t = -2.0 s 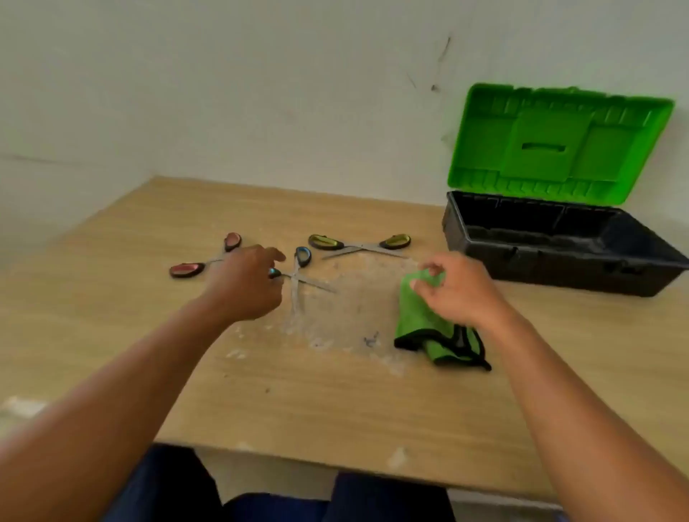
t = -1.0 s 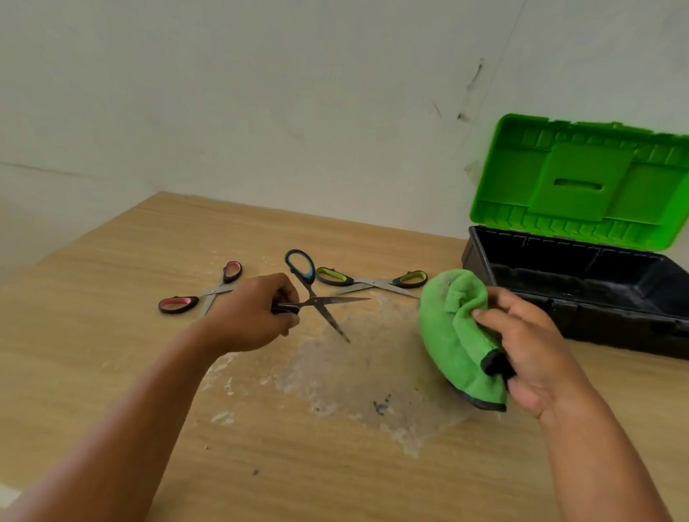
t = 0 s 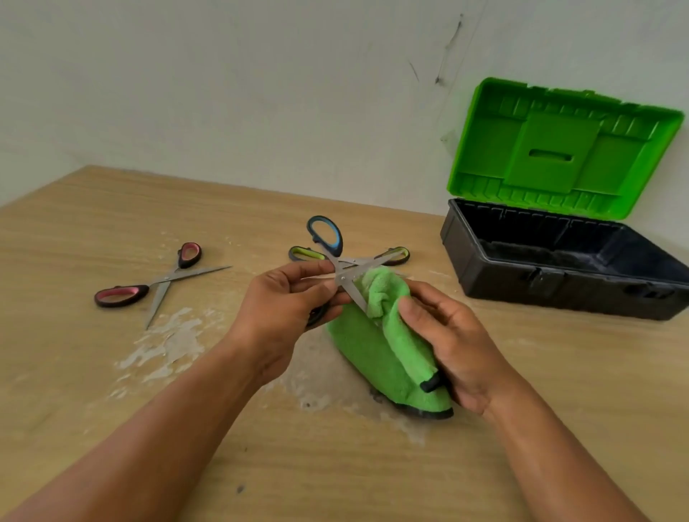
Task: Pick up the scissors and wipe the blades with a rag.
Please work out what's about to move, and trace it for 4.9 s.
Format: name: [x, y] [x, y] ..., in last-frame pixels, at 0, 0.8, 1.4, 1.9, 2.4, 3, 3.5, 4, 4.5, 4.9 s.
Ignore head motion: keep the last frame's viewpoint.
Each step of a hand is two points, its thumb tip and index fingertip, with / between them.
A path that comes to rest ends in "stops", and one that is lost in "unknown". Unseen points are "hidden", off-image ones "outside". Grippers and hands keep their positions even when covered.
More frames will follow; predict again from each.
blue-handled scissors: [342, 277] [344, 282] [348, 283] [348, 287] [349, 285] [340, 282] [337, 287] [350, 296] [358, 295] [349, 297]
green rag with black trim: [388, 344] [369, 353] [373, 363] [367, 363] [367, 360] [375, 370] [408, 348] [383, 366] [385, 367] [380, 371]
left hand: [332, 284]/[335, 269] [334, 288]/[341, 276] [333, 288]/[337, 267] [342, 292]/[344, 287] [340, 293]/[346, 287] [329, 288]/[335, 279] [326, 291]/[333, 283] [337, 300]/[344, 293] [346, 302]/[352, 293] [337, 300]/[345, 290]
right hand: [401, 303]/[383, 285] [356, 311]/[352, 290] [366, 329]/[356, 313] [361, 325]/[355, 304] [357, 317]/[354, 291] [367, 338]/[356, 320] [409, 322]/[398, 297] [361, 341]/[347, 326] [370, 328]/[354, 307] [363, 342]/[346, 326]

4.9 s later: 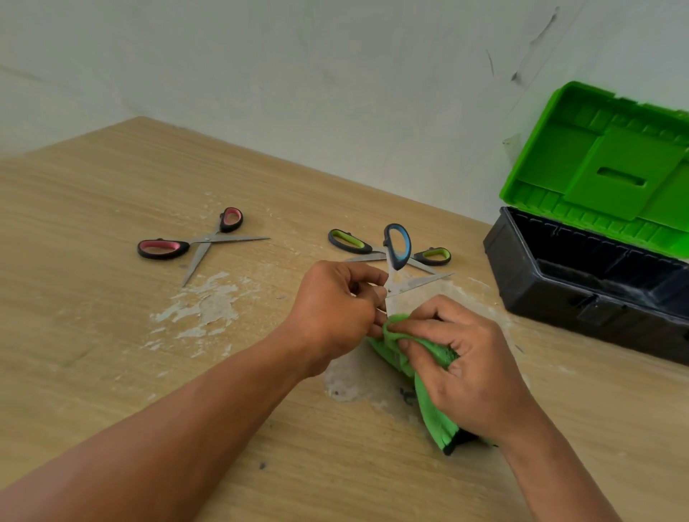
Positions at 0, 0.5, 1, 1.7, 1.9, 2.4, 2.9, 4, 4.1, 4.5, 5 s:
blue-handled scissors: [391, 290] [392, 294] [394, 294] [389, 285] [384, 284] [381, 280] [374, 269] [383, 270] [392, 278] [395, 293] [397, 292]
green rag with black trim: [415, 371] [418, 376] [420, 375] [421, 366] [417, 376] [414, 374] [426, 380] [450, 341] [437, 347] [398, 321] [418, 349]
left hand: [380, 290]/[390, 281] [382, 293]/[390, 284] [382, 293]/[390, 287] [377, 286]/[385, 281] [373, 286]/[379, 280] [370, 283]/[379, 280] [365, 273]/[374, 270] [375, 272]/[381, 266] [384, 279]/[391, 275] [387, 296]/[397, 292] [388, 293]/[399, 288]
right hand: [401, 338]/[387, 319] [401, 339]/[386, 321] [402, 336]/[386, 319] [406, 327]/[391, 309] [402, 338]/[387, 323] [405, 345]/[388, 332] [422, 359]/[402, 352] [445, 311]/[442, 289] [430, 314]/[428, 285] [397, 335]/[389, 321] [402, 332]/[388, 311]

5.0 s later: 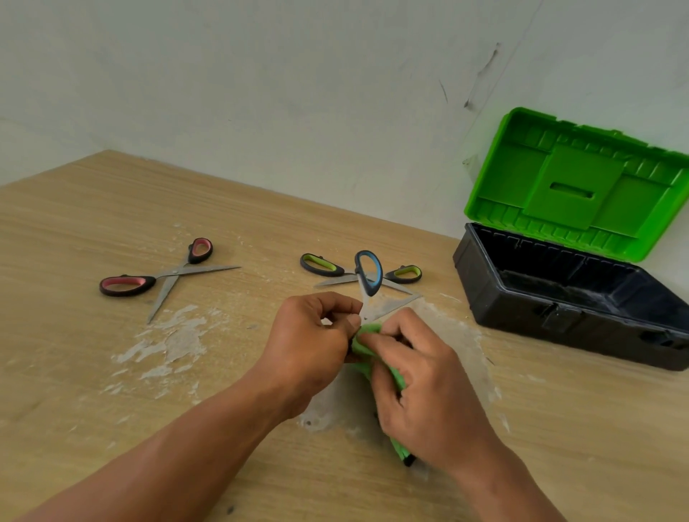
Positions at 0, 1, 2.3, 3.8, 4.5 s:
blue-handled scissors: [365, 315] [370, 318] [350, 305] [373, 317] [390, 334]
green rag with black trim: [388, 371] [403, 363] [390, 388] [409, 353] [419, 353]
left hand: [357, 317]/[367, 311] [356, 320]/[365, 314] [338, 308]/[352, 308] [369, 321]/[381, 321] [380, 339]/[390, 335]
right hand: [372, 355]/[357, 335] [388, 345]/[368, 322] [385, 375]/[362, 363] [395, 325]/[396, 301] [422, 312]/[428, 291]

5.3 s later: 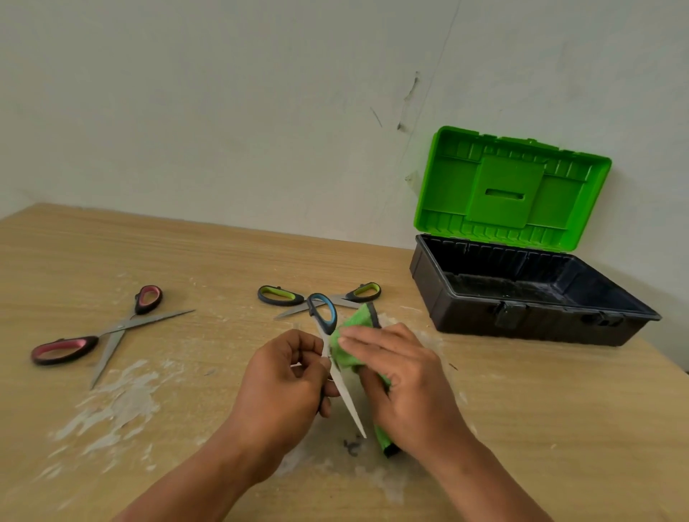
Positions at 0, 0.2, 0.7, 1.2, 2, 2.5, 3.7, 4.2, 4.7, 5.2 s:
green rag with black trim: [355, 339] [352, 335] [352, 329] [359, 321] [347, 317] [353, 313] [357, 315] [355, 318] [356, 309] [363, 301]
left hand: [326, 358]/[332, 357] [324, 358]/[330, 356] [319, 355]/[323, 353] [315, 355]/[319, 349] [316, 350]/[320, 346] [316, 355]/[316, 349] [315, 352]/[318, 347] [315, 352]/[319, 348] [317, 353]/[322, 345] [317, 354]/[325, 349]
right hand: [359, 359]/[345, 328] [348, 369]/[338, 337] [349, 363]/[338, 333] [352, 356]/[340, 331] [344, 367]/[334, 328] [353, 368]/[338, 330] [352, 360]/[340, 329] [345, 365]/[334, 334] [350, 352]/[338, 325] [357, 350]/[345, 320]

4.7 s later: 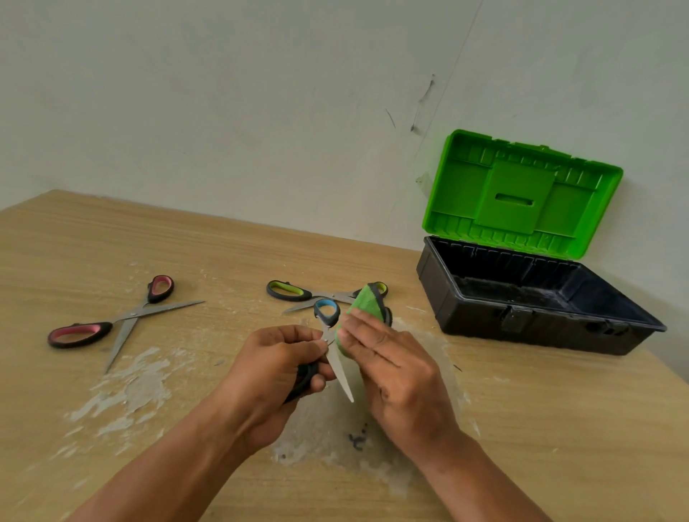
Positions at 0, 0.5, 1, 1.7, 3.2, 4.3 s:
blue-handled scissors: [328, 340] [328, 341] [327, 335] [316, 330] [296, 309] [331, 321]
green rag with black trim: [366, 307] [372, 299] [402, 329] [371, 335] [325, 374] [402, 340]
left hand: [327, 347]/[332, 340] [327, 349]/[334, 344] [320, 341]/[323, 335] [304, 335]/[309, 331] [285, 314]/[291, 310] [319, 332]/[331, 318]
right hand: [358, 348]/[347, 321] [365, 347]/[355, 316] [401, 330]/[401, 298] [385, 369]/[352, 351] [340, 380]/[304, 357] [408, 330]/[407, 297]

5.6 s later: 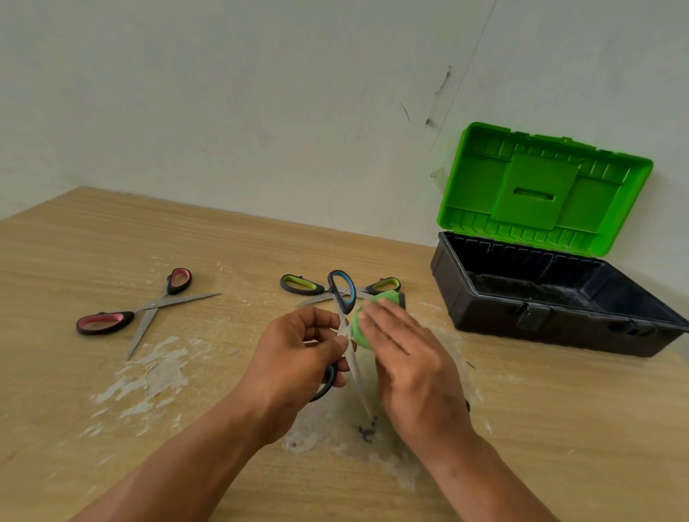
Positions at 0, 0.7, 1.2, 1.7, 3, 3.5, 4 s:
green rag with black trim: [368, 320] [376, 324] [377, 328] [368, 354] [379, 347] [366, 360] [370, 361]
right hand: [377, 351]/[362, 314] [383, 346]/[376, 307] [399, 337]/[387, 301] [376, 336]/[371, 305] [398, 323]/[392, 296] [370, 338]/[362, 307] [364, 346]/[354, 314]

